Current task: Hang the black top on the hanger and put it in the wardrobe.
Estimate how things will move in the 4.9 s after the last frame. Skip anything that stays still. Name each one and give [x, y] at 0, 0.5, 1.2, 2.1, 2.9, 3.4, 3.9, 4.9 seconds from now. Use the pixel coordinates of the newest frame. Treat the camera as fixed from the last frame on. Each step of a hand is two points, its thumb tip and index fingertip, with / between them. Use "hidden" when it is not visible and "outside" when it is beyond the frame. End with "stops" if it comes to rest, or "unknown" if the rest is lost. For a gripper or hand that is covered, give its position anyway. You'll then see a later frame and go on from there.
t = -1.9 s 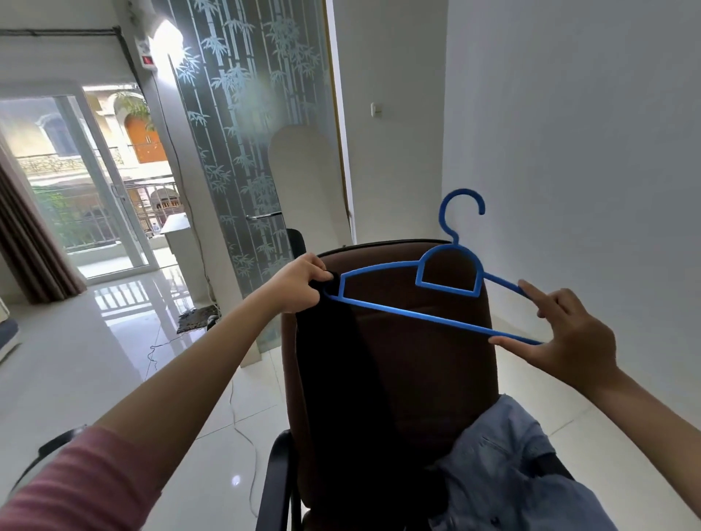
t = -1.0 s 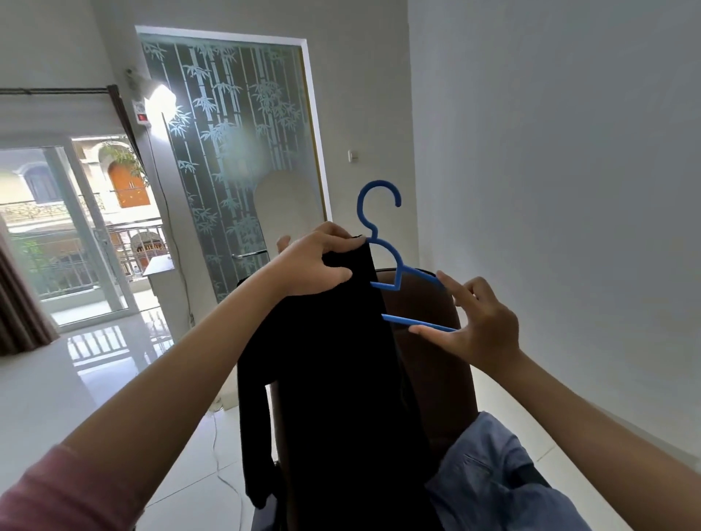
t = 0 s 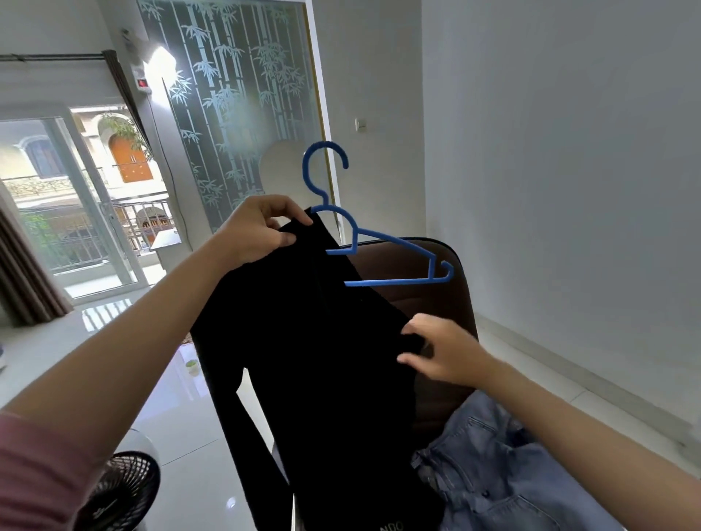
blue plastic hanger: [336, 228] [338, 239] [392, 221] [429, 204] [508, 323] hidden hidden hidden
black long-sleeved top: [320, 372] [350, 383] [411, 374] [427, 381] outside hidden hidden hidden
left hand: [293, 242]/[309, 226] [292, 258]/[311, 241] [304, 267]/[319, 246] [297, 284]/[321, 267] [140, 460]/[133, 464] unknown
right hand: [400, 357]/[401, 339] [456, 279]/[460, 270] [452, 232]/[454, 224] [483, 207]/[481, 200] [316, 443]/[357, 289] unknown

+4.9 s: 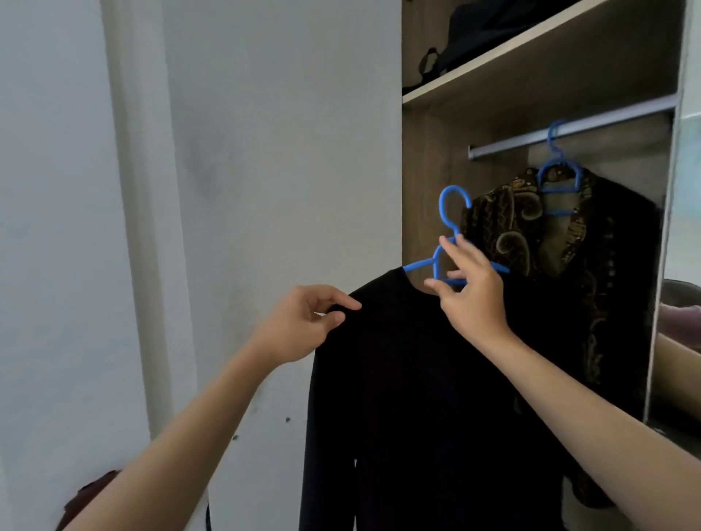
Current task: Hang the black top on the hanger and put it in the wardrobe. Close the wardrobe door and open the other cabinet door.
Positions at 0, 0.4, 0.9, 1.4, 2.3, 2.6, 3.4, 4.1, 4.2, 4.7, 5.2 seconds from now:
blue plastic hanger: [447, 252] [483, 231] [528, 175] [579, 145] [579, 169] [579, 169] [579, 169] [579, 169] [579, 169] hidden hidden
black long-sleeved top: [427, 411] [455, 373] [516, 310] [547, 269] [574, 320] [574, 320] [574, 320] [574, 320] [574, 320] hidden hidden
white wardrobe door with metal handle: [285, 219] [285, 219] [285, 219] [285, 219] [285, 219] [285, 219] [233, 257] [275, 312] [309, 313] [462, 300] [480, 260]
left hand: [339, 314]/[360, 310] [383, 272]/[397, 269] [439, 215]/[451, 208] [482, 183]/[492, 177] [483, 229]/[491, 215] [432, 264]/[431, 243] [203, 330]/[205, 310] [288, 400]/[284, 366] [348, 421]/[344, 374] [582, 476]/[592, 384] [607, 458]/[626, 373]
right hand: [425, 283]/[441, 236] [462, 258]/[478, 223] [516, 200]/[523, 169] [561, 166]/[568, 137] [544, 201]/[559, 177] [479, 242]/[490, 217] [196, 291]/[187, 270] [292, 315]/[291, 270] [348, 331]/[347, 269] [605, 336]/[614, 257] [648, 328]/[646, 255]

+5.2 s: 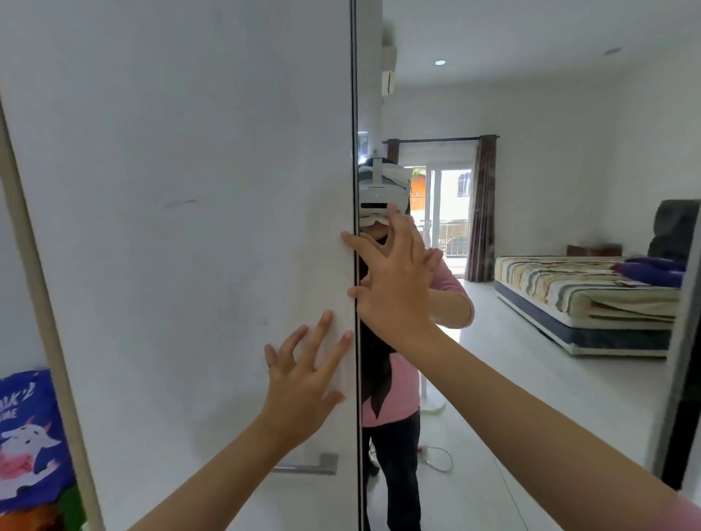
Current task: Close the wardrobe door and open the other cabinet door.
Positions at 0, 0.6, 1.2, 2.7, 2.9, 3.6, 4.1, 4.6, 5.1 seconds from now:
white wardrobe door with metal handle: [208, 252] [249, 462] stops
white cabinet door with metal handle: [692, 449] [692, 449] [692, 449] outside outside outside outside outside hidden
left hand: [340, 405]/[345, 332] [395, 426]/[401, 378] [700, 495]/[689, 460] outside unknown
right hand: [354, 292]/[348, 234] [415, 344]/[406, 312] outside unknown

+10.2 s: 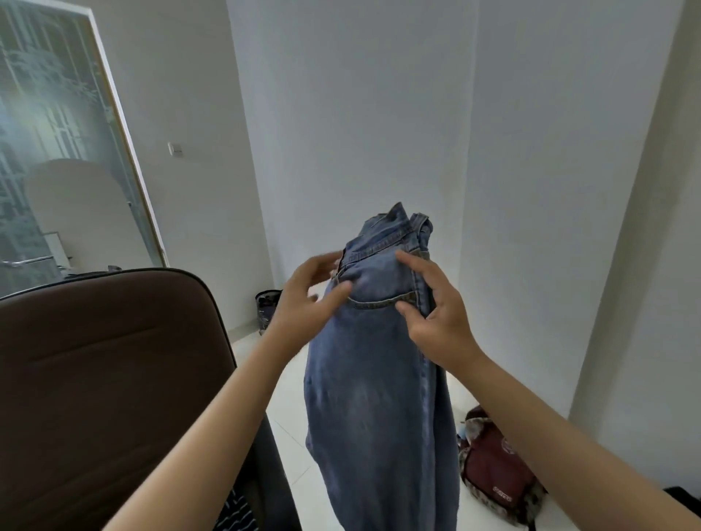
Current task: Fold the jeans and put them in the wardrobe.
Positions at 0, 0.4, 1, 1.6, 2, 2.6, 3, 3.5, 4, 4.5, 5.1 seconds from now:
blue jeans: [381, 383] [374, 371] [355, 361] [354, 414] [359, 417] [371, 416] [354, 423] [410, 437] [362, 442] [380, 416] [367, 402]
left hand: [356, 285]/[348, 255] [310, 380]/[321, 364] [320, 304]/[312, 266] [297, 317]/[300, 292] [298, 298]/[310, 302] [305, 341]/[300, 292] [302, 332]/[288, 286] [316, 401]/[325, 357] [314, 348]/[322, 332] [318, 347]/[313, 306] [306, 306]/[306, 291]
right hand: [397, 305]/[397, 254] [383, 263]/[384, 210] [423, 242]/[440, 208] [399, 341]/[415, 295] [408, 312]/[416, 302] [416, 340]/[417, 293] [399, 369]/[417, 299] [396, 329]/[406, 287] [425, 352]/[421, 337] [410, 332]/[416, 294] [424, 306]/[417, 302]

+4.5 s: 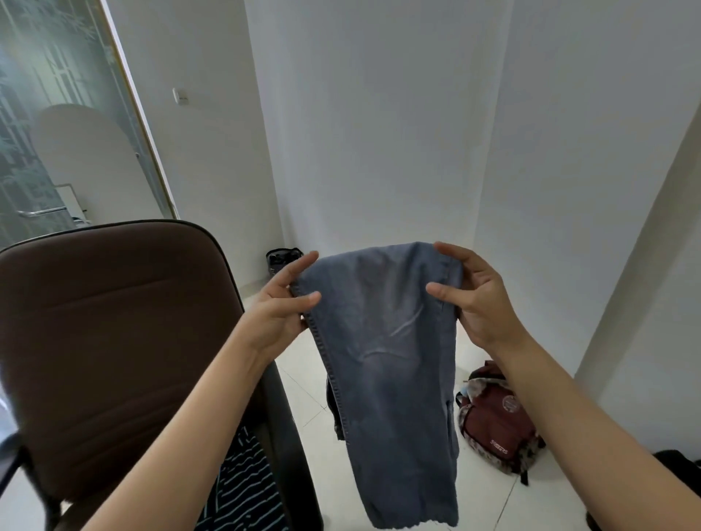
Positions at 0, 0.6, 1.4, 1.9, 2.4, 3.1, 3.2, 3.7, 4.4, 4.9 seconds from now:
blue jeans: [389, 372] [377, 359] [401, 346] [378, 359] [375, 354] [355, 343] [356, 335] [352, 346] [385, 307] [389, 315]
left hand: [327, 301]/[323, 260] [315, 259]/[316, 244] [359, 276]/[377, 238] [329, 247]/[331, 220] [308, 242]/[312, 219] [304, 246]/[310, 215] [299, 240]/[308, 215] [289, 229]/[290, 202] [283, 211]/[230, 174] [351, 361]/[347, 323]
right hand: [425, 289]/[434, 250] [440, 264]/[433, 259] [470, 233]/[484, 188] [467, 240]/[464, 229] [442, 247]/[453, 214] [432, 245]/[444, 222] [429, 241]/[444, 217] [420, 234]/[434, 211] [423, 156]/[443, 135] [423, 152]/[444, 132]

